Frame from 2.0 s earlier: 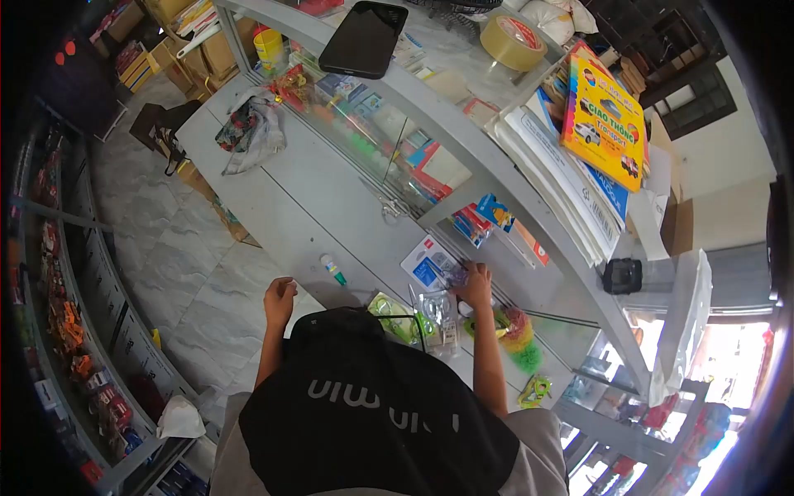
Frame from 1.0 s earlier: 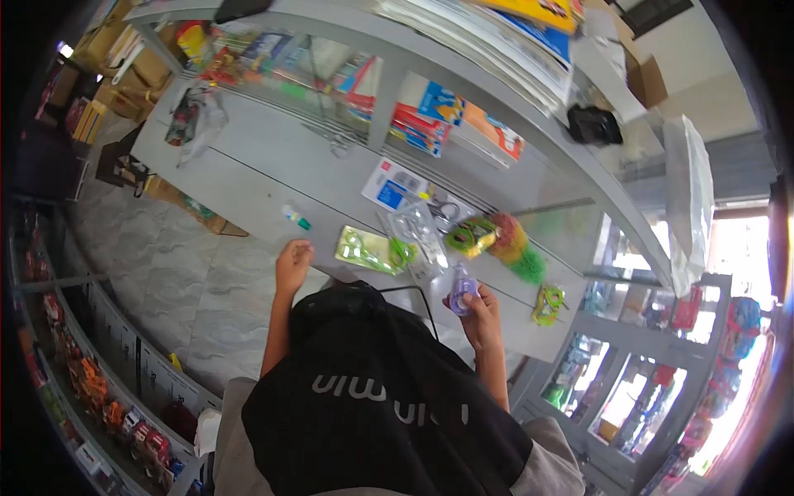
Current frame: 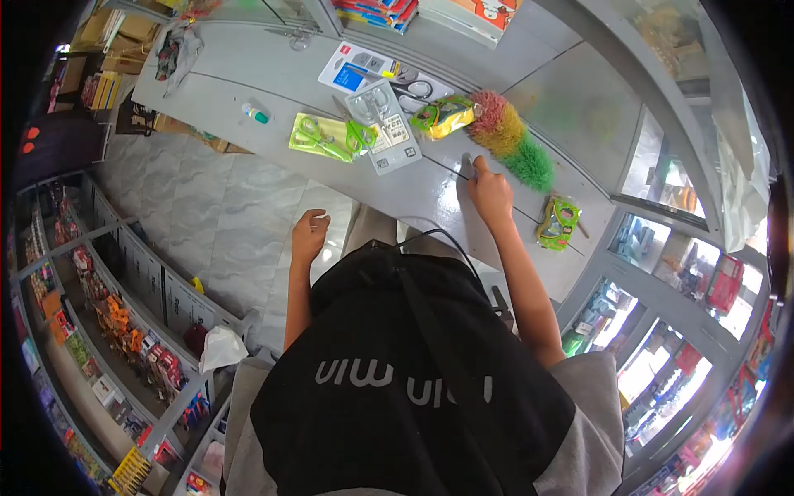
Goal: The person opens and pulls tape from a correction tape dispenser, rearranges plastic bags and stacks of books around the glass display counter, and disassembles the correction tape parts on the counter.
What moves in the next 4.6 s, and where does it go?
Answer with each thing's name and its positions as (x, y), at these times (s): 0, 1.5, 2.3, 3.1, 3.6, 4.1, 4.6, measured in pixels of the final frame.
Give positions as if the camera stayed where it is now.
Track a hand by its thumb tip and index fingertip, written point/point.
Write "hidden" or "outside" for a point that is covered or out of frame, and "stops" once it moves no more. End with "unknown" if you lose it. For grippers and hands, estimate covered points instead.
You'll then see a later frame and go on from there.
purple correction tape dispenser: (473, 171) (540, 361) (561, 384) (547, 394) (549, 398) (550, 389) (552, 375)
left hand: (327, 217)/(323, 213) (530, 363)/(549, 345) (561, 388)/(569, 382) (525, 432)/(549, 400) (516, 419)/(535, 413) (523, 401)/(542, 389) (528, 387)/(540, 371)
right hand: (476, 180)/(479, 165) (550, 359)/(519, 348) (564, 384)/(541, 371) (532, 410)/(540, 387) (528, 398)/(545, 382) (531, 392)/(547, 377) (529, 389)/(538, 364)

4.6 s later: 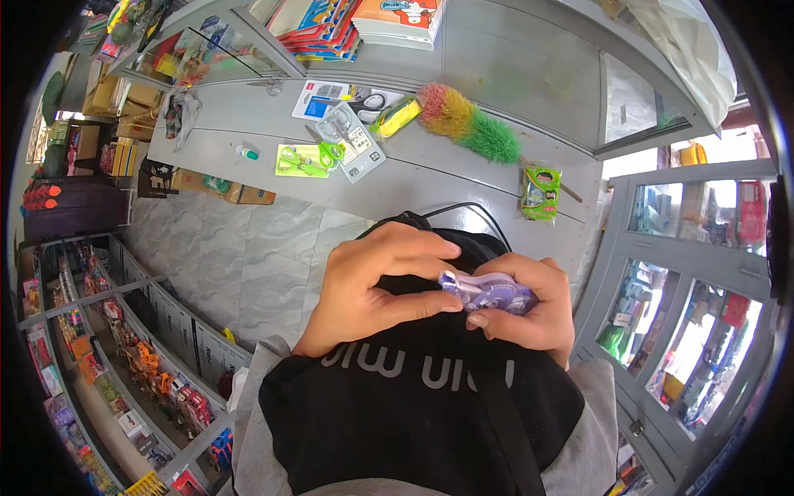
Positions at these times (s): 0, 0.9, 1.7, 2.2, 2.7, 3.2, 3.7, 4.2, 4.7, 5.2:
purple correction tape dispenser: (491, 293) (477, 283) (477, 283) (475, 284) (469, 286) (467, 283) (465, 282) (462, 281) (460, 285) (457, 286)
left hand: (456, 308)/(456, 275) (440, 269)/(430, 239) (432, 270)/(439, 237) (425, 260)/(430, 250) (419, 255)/(422, 247) (417, 242)/(415, 239) (417, 237)/(414, 236) (413, 233)/(410, 232) (408, 233)/(405, 232) (403, 234)/(402, 230)
right hand: (472, 321)/(474, 285) (519, 241)/(458, 267) (515, 230)/(455, 273) (505, 231)/(451, 269) (493, 238)/(448, 273) stops

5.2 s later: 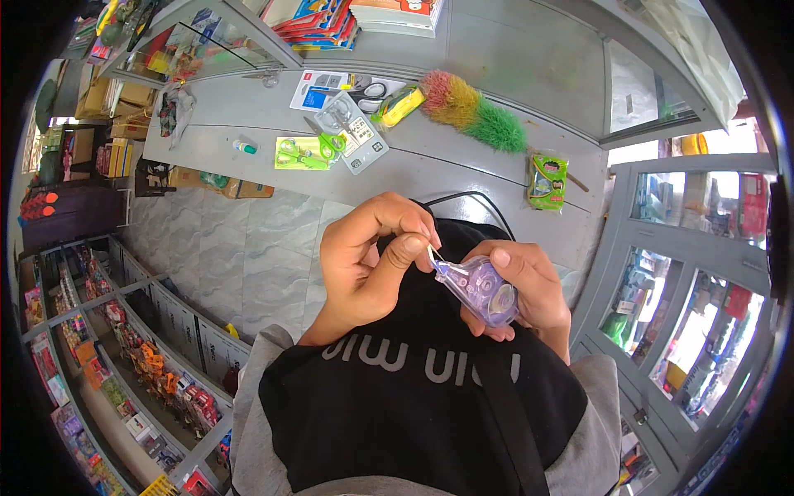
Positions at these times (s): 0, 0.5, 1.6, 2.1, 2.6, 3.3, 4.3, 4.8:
purple correction tape dispenser: (480, 290) (479, 290) (491, 292) (495, 298) (490, 276) (456, 248) (455, 268) (458, 272)
left hand: (422, 235)/(420, 231) (419, 233)/(417, 229) (423, 250)/(422, 215) (421, 251)/(423, 216) (432, 251)/(435, 216) (440, 230)/(455, 207) (451, 243)/(466, 227) (456, 247)/(466, 230)

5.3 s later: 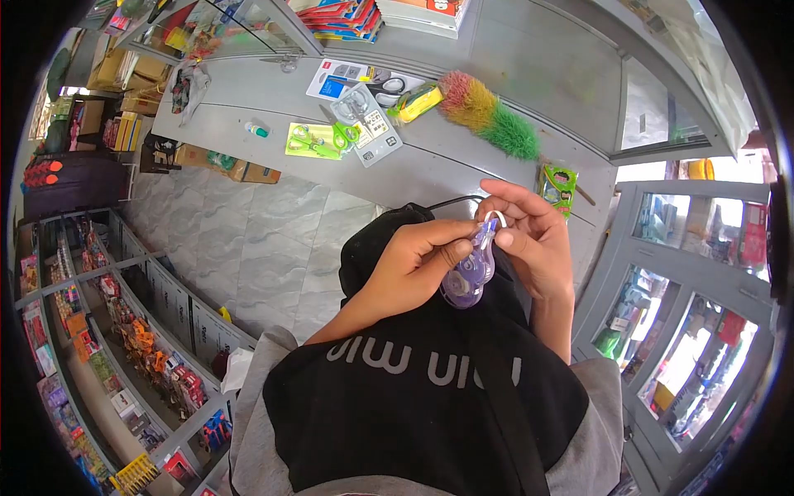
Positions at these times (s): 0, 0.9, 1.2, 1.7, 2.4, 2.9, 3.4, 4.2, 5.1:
purple correction tape dispenser: (469, 269) (468, 272) (465, 270) (471, 271) (458, 237) (471, 233) (471, 246) (455, 275) (452, 270)
left hand: (469, 245)/(480, 227) (469, 242)/(483, 229) (468, 238)/(479, 225) (474, 244)/(478, 234) (469, 241)/(468, 220) (477, 268)/(483, 218) (481, 261)/(479, 225) (456, 299)/(461, 268) (449, 294)/(457, 259)
right hand: (493, 241)/(485, 185) (486, 236)/(482, 189) (483, 224)/(478, 181) (492, 217)/(462, 181) (474, 217)/(464, 200) (486, 221)/(481, 201) (482, 230)/(476, 210) (458, 286)/(449, 251) (453, 281)/(445, 247)

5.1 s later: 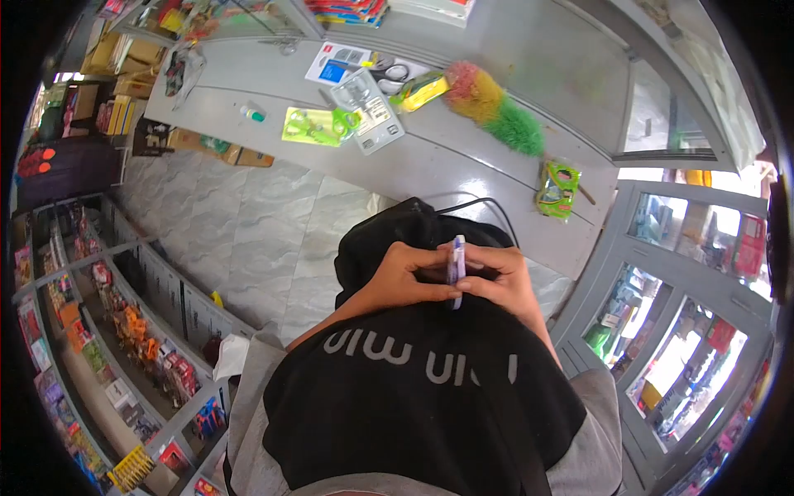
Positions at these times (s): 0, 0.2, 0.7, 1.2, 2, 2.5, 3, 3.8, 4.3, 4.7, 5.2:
purple correction tape dispenser: (457, 270) (456, 241) (462, 198) (456, 193) (495, 181) (496, 181) (496, 179) (499, 187) stops
sliding glass cabinet door: (480, 35) (480, 35) (480, 35) (480, 35) (480, 35) (480, 35) (480, 35) (480, 35) (480, 35) (478, 52) (479, 45)
left hand: (453, 294)/(461, 258) (459, 263)/(461, 236) (465, 213)/(464, 187) (465, 226)/(466, 201) (462, 217)/(461, 190) (453, 208)/(456, 179) (436, 206)/(454, 184) (430, 194)/(428, 158) (476, 183)/(474, 153) (483, 171)/(483, 150) (478, 171)/(477, 149)
right hand: (457, 281)/(450, 245) (468, 252)/(461, 222) (485, 239)/(481, 206) (467, 240)/(470, 209) (493, 197)/(508, 181) (496, 198)/(511, 180) (497, 193)/(516, 176) (650, 140)/(664, 150) (536, 65)/(585, 73) (630, 131)/(659, 145) (607, 127)/(641, 126)

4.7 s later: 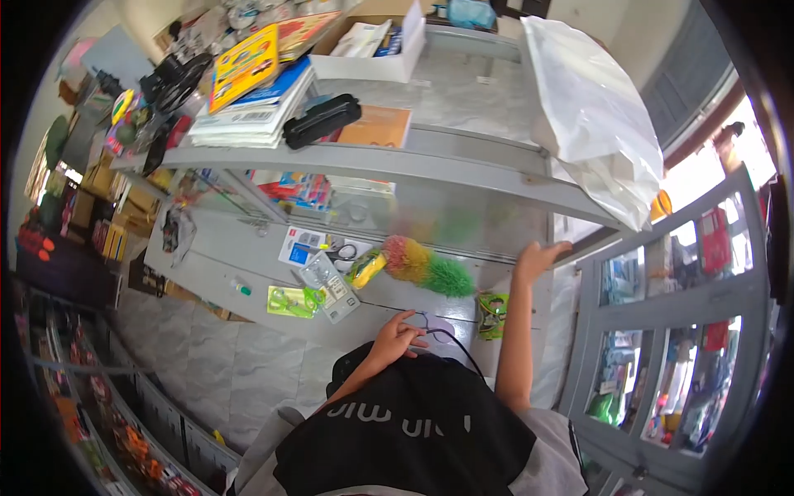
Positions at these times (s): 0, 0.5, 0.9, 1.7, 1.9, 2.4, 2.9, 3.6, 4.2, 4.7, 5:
large white plastic bag: (593, 114) (593, 114) (593, 114) (593, 114) (593, 114) (594, 114) (588, 157) (590, 160) (564, 201) (564, 233) (564, 279)
sliding glass cabinet door: (409, 217) (405, 217) (387, 213) (346, 207) (321, 199) stops
left hand: (414, 330)/(413, 313) (410, 331)/(409, 313) (413, 331)/(414, 313) (437, 324)/(438, 307) (448, 284)/(460, 267) (589, 91)/(555, 111) (574, 140)/(530, 147) (580, 158)/(565, 178) (520, 174)/(492, 166) (514, 238)/(491, 177) (482, 360)/(478, 260)
right hand: (538, 247)/(569, 243) (510, 259)/(541, 242) (497, 247)/(519, 224) (448, 251)/(452, 216) (629, 203)/(618, 194) (655, 127)/(636, 128) (662, 185)/(650, 183) (659, 202)/(639, 194) (648, 244)/(629, 233) (634, 296)/(616, 270) (611, 340)/(593, 308)

